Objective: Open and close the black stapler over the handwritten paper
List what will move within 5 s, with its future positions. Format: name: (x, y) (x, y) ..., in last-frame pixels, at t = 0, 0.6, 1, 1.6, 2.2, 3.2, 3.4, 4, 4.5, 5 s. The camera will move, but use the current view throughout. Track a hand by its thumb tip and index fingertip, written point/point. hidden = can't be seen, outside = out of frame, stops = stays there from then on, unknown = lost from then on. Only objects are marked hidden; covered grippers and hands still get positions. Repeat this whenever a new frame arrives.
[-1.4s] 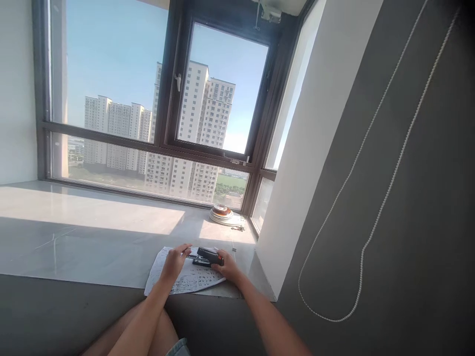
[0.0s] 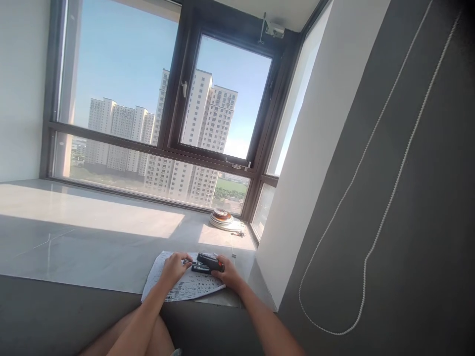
black stapler: (209, 264) (209, 263) (209, 263) (207, 266) (239, 273) (224, 269) (223, 269) stops
left hand: (190, 263)/(192, 261) (193, 271)/(198, 250) (194, 268)/(199, 251) (190, 266)/(192, 259) (190, 267)/(192, 260) (206, 282)/(212, 271) (205, 282)/(213, 272) (205, 280)/(215, 271) stops
right hand: (213, 274)/(213, 266) (212, 273)/(213, 266) (211, 276)/(213, 267) (211, 275)/(210, 257) (243, 277)/(241, 263) (227, 272)/(219, 256) stops

